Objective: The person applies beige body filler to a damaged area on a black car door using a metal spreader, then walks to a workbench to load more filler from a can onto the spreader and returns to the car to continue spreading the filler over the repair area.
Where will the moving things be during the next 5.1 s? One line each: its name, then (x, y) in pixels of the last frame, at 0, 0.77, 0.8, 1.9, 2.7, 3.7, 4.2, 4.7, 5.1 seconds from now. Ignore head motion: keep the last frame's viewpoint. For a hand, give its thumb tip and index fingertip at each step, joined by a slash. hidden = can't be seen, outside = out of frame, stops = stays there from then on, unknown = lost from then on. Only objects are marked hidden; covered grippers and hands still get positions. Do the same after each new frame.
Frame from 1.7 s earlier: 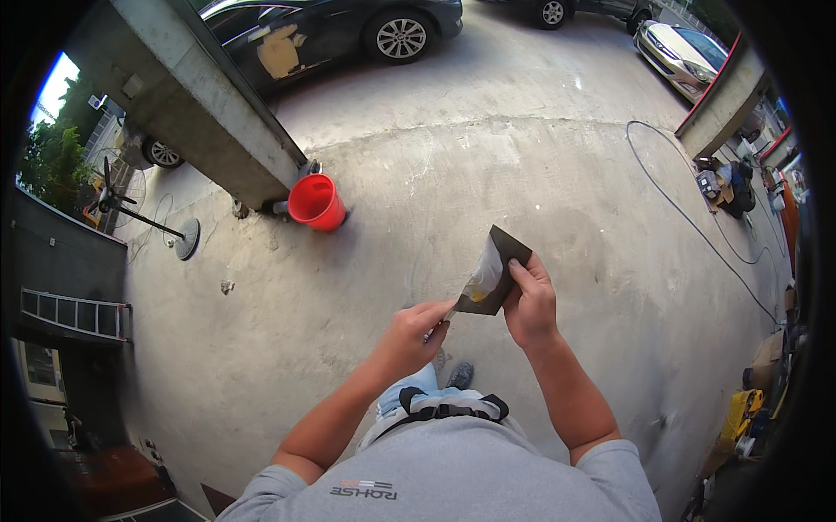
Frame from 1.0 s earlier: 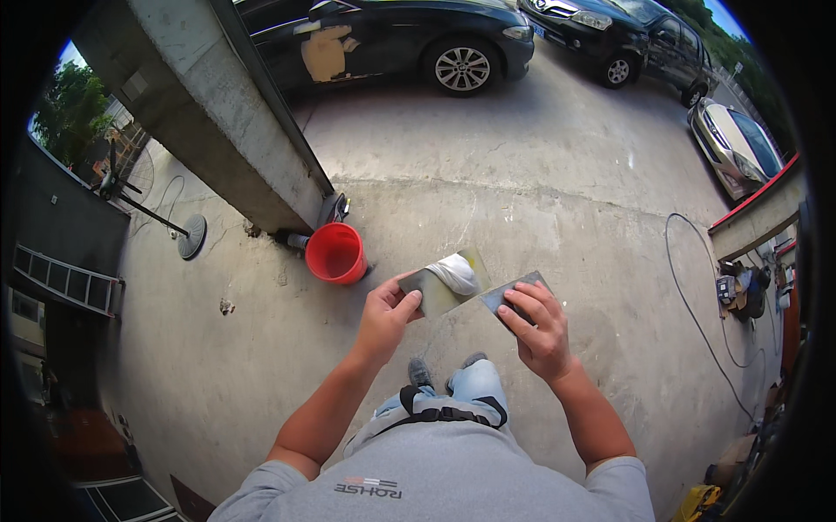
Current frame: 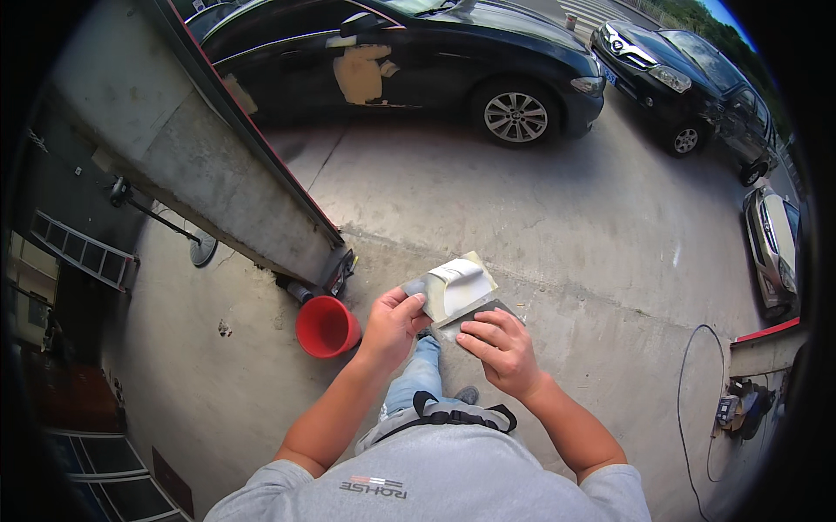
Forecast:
filler-stained metal spreader: (449, 287) (390, 131) (390, 128) (388, 69) (377, 58) (390, 59) (401, 72) (383, 60) (378, 56)
dark metal spreader: (478, 322) (418, 132) (415, 131) (416, 51) (398, 45) (404, 63) (409, 42) (413, 47) (404, 45)
left hand: (422, 294)/(432, 285) (381, 138)/(388, 129) (383, 135)/(389, 125) (373, 74)/(377, 74) (367, 62)/(373, 61) (390, 63)/(391, 58) (386, 75)/(388, 74) (371, 64)/(374, 64) (368, 59)/(374, 59)
right hand: (479, 349)/(463, 338) (426, 124)/(419, 123) (421, 123)/(415, 122) (430, 55)/(419, 49) (404, 58)/(391, 51) (411, 56)/(405, 55) (415, 44)/(406, 42) (419, 55)/(408, 49) (408, 57)/(396, 51)

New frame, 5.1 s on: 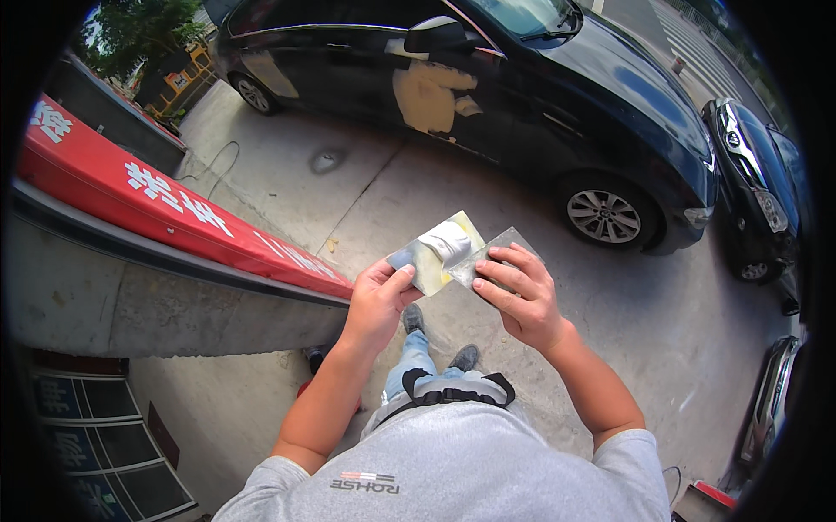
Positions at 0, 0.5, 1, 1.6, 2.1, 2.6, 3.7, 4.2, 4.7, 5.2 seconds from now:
filler-stained metal spreader: (435, 253) (434, 254) (435, 275) (445, 299) (434, 285) (443, 299) (433, 271) (507, 305) (504, 289) (490, 242)
dark metal spreader: (492, 260) (471, 277) (503, 255) (492, 254) (508, 272) (475, 275) (493, 329) (556, 261) (549, 299) (547, 317)
left hand: (411, 265)/(426, 253) (409, 270)/(422, 258) (412, 286)/(422, 269) (441, 313)/(449, 294) (407, 294)/(413, 286) (440, 318)/(449, 301) (415, 293)/(424, 282) (472, 290)/(480, 283) (481, 263)/(489, 264) (459, 217)/(468, 214)
right hand: (488, 298)/(470, 289) (472, 307)/(454, 297) (515, 242)/(506, 240) (518, 238)/(507, 225) (520, 269)/(510, 265) (495, 259)/(485, 249) (498, 297)/(483, 298) (578, 273)/(569, 246) (563, 315)/(551, 290) (557, 313)/(555, 297)

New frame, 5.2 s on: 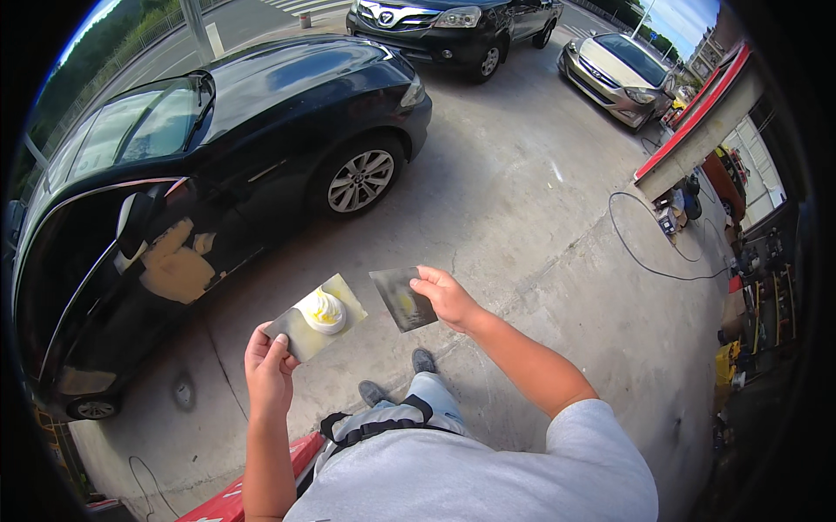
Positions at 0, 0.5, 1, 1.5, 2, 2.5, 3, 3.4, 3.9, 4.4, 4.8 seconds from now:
filler-stained metal spreader: (315, 318) (292, 309) (280, 307) (272, 303) (293, 328) (312, 356) (316, 358) (282, 333) (274, 328) (270, 323) (293, 341)
dark metal spreader: (405, 298) (336, 315) (330, 305) (355, 303) (336, 294) (335, 304) (353, 331) (321, 322) (308, 348) (338, 327) (335, 313)
left hand: (281, 334)/(283, 324) (270, 330)/(276, 315) (256, 333)/(260, 323) (247, 335)/(251, 321) (272, 349)/(273, 329) (322, 359)/(320, 338) (291, 362)/(293, 352) (267, 350)/(275, 338) (257, 347)/(263, 332) (253, 344)/(259, 331) (283, 354)/(286, 334)
right hand: (406, 288)/(392, 282) (346, 340)/(326, 342) (336, 339)/(312, 337) (363, 289)/(348, 281) (343, 276)/(331, 277) (351, 281)/(333, 268) (370, 323)/(351, 321) (342, 347)/(319, 350) (332, 367)/(309, 371) (343, 326)/(329, 318) (340, 297)/(329, 294)

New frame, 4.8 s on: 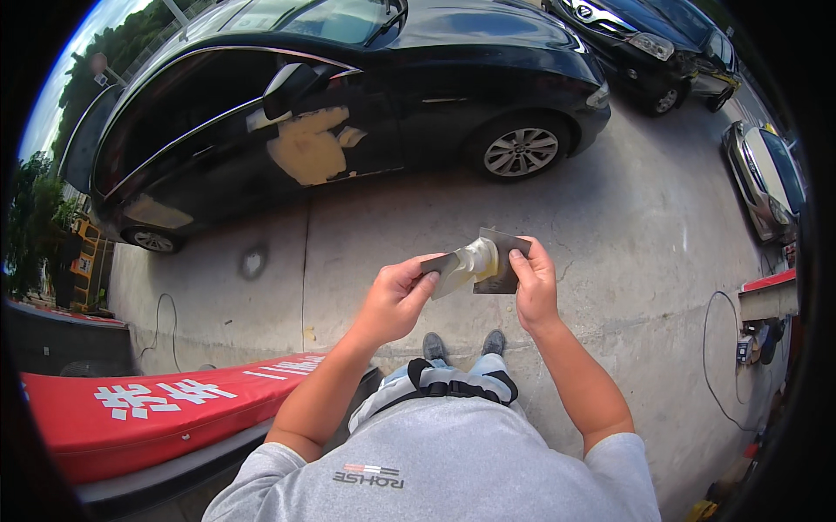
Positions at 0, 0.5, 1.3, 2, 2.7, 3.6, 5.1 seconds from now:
filler-stained metal spreader: (451, 269) (465, 286) (447, 263) (444, 269) (450, 275) (467, 292) (419, 270)
dark metal spreader: (500, 262) (515, 241) (494, 270) (486, 266) (513, 262) (501, 278) (491, 213)
left hand: (435, 277)/(446, 259) (453, 294)/(466, 279) (422, 273)/(435, 262) (428, 277)/(442, 268) (423, 285)/(436, 267) (436, 287)/(441, 280) (397, 296)/(398, 281)
right hand: (514, 251)/(504, 242) (544, 230)/(533, 208) (495, 309)/(478, 300) (489, 301)/(471, 289) (525, 249)/(517, 242) (511, 290)/(496, 281) (502, 213)/(488, 208)

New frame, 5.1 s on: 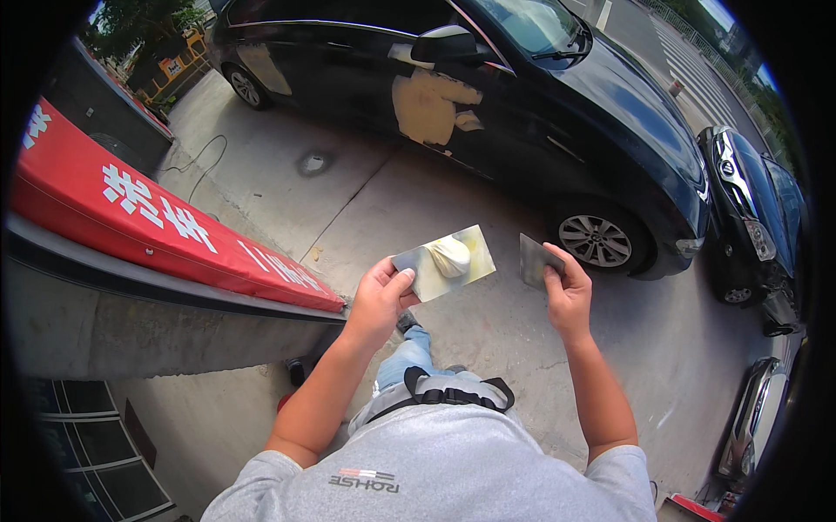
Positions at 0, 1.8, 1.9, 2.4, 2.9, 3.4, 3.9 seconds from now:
filler-stained metal spreader: (444, 264) (302, 82) (300, 81) (252, 87) (238, 71) (211, 74) (183, 81)
dark metal spreader: (538, 264) (323, 71) (318, 72) (251, 67) (248, 59) (218, 68) (186, 72)
left hand: (410, 270)/(420, 259) (295, 89)/(297, 87) (292, 89)/(294, 86) (251, 89)/(252, 89) (226, 79)/(228, 80) (212, 73)/(212, 74) (176, 86)/(178, 87)
right hand: (547, 271)/(538, 257) (329, 65)/(324, 66) (323, 67)/(318, 69) (255, 58)/(251, 60) (252, 55)/(248, 58) (220, 63)/(217, 65) (190, 68)/(186, 71)

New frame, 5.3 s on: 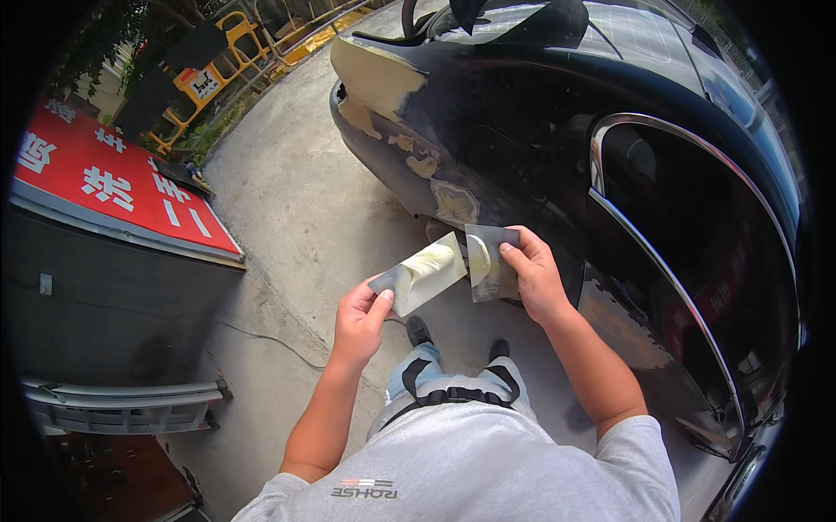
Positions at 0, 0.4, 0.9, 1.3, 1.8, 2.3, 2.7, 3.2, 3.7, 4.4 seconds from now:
filler-stained metal spreader: (419, 274) (458, 287) (487, 401) (486, 428) (500, 417) (510, 416) (499, 443) (504, 462) (498, 431) (505, 421)
dark metal spreader: (492, 262) (486, 300) (536, 405) (537, 436) (516, 462) (519, 459) (540, 450) (563, 451) (556, 454) (515, 462)
left hand: (391, 292)/(398, 275) (444, 299)/(460, 280) (462, 386)/(471, 381) (461, 415)/(471, 406) (473, 416)/(489, 406) (478, 417)/(493, 405) (478, 443)/(497, 430) (480, 452)/(493, 445) (471, 427)/(483, 412) (478, 421)/(494, 411)
right hand: (504, 245)/(495, 242) (503, 292)/(499, 283) (547, 408)/(545, 394) (546, 449)/(544, 435) (500, 472)/(493, 468) (524, 469)/(527, 460) (557, 449)/(555, 439) (579, 458)/(585, 443) (554, 467)/(554, 460) (497, 476)/(491, 473)

